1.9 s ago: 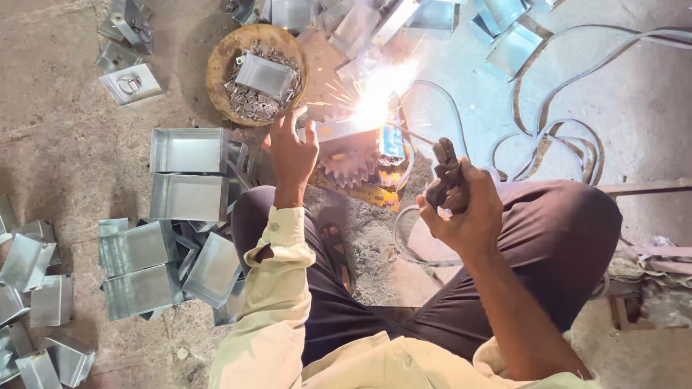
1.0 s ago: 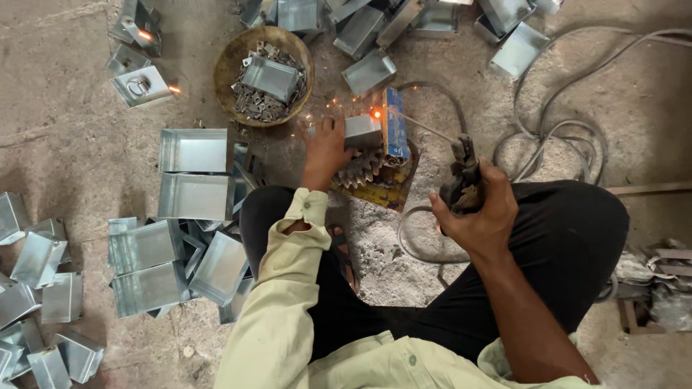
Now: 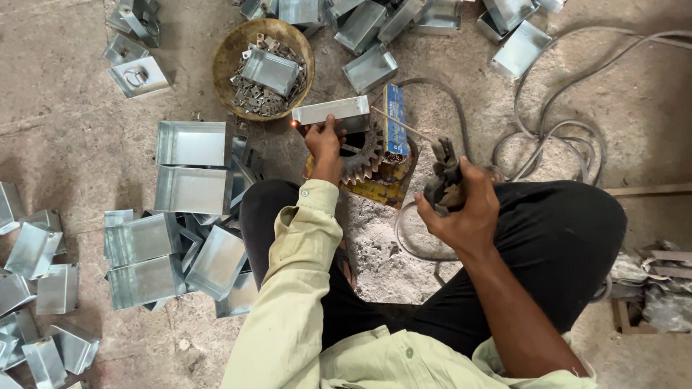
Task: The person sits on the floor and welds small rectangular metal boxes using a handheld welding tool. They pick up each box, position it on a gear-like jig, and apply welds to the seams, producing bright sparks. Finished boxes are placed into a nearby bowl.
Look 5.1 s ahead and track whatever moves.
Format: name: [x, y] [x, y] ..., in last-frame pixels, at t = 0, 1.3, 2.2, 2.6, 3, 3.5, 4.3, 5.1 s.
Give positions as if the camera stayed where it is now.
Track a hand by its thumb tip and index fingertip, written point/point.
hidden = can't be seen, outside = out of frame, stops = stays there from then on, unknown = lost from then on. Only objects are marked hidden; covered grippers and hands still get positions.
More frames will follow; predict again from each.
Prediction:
welding electrode holder with rod: [446, 177] [433, 174] [441, 172] [454, 171] [473, 159] [490, 181] [450, 182] [506, 159]
rectangular sheet metal box: [331, 113] [330, 115] [328, 116] [336, 116] [333, 134] [94, 190] [50, 314] [50, 314]
rectangular sheet metal box: [217, 263] [217, 263] [217, 263] [217, 263] [217, 263] [217, 263] [213, 265] [332, 131]
left hand: [330, 115]/[333, 120] [331, 117]/[336, 122] [333, 117]/[337, 122] [333, 116]/[330, 115] [327, 119]/[329, 122] [81, 207]/[65, 210] [243, 272]/[235, 261] [348, 137]/[343, 106]
right hand: [419, 192]/[459, 160] [408, 191]/[446, 159] [414, 189]/[454, 157] [424, 188]/[464, 159] [443, 186]/[480, 160] [478, 168]/[479, 178] [428, 194]/[465, 166] [487, 165]/[519, 140]

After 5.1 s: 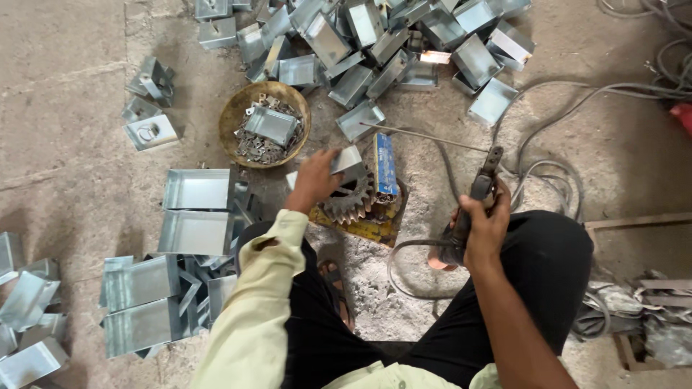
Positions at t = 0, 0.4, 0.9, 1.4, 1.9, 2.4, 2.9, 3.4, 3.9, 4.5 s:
welding electrode holder with rod: [479, 194] [441, 200] [429, 202] [424, 201] [424, 199] [425, 199] [429, 197] [441, 194] [433, 204] [432, 208]
rectangular sheet metal box: [325, 170] [335, 167] [337, 171] [337, 171] [337, 171] [337, 171] [339, 172] [341, 173] [327, 163] [330, 160]
left hand: [339, 176]/[336, 148] [346, 179]/[334, 142] [297, 148]/[293, 140] [296, 148]/[292, 140] [297, 151]/[292, 142] [299, 152]/[294, 143] [292, 150]/[285, 139] [348, 178]/[340, 160] [327, 162]/[323, 161] [329, 163]/[332, 165]
right hand: [463, 199]/[489, 178] [422, 226]/[457, 188] [415, 225]/[441, 185] [411, 223]/[436, 184] [410, 221]/[436, 182] [410, 223]/[436, 184] [413, 217]/[440, 181] [424, 217]/[455, 180] [417, 224]/[446, 185] [416, 230]/[443, 189]

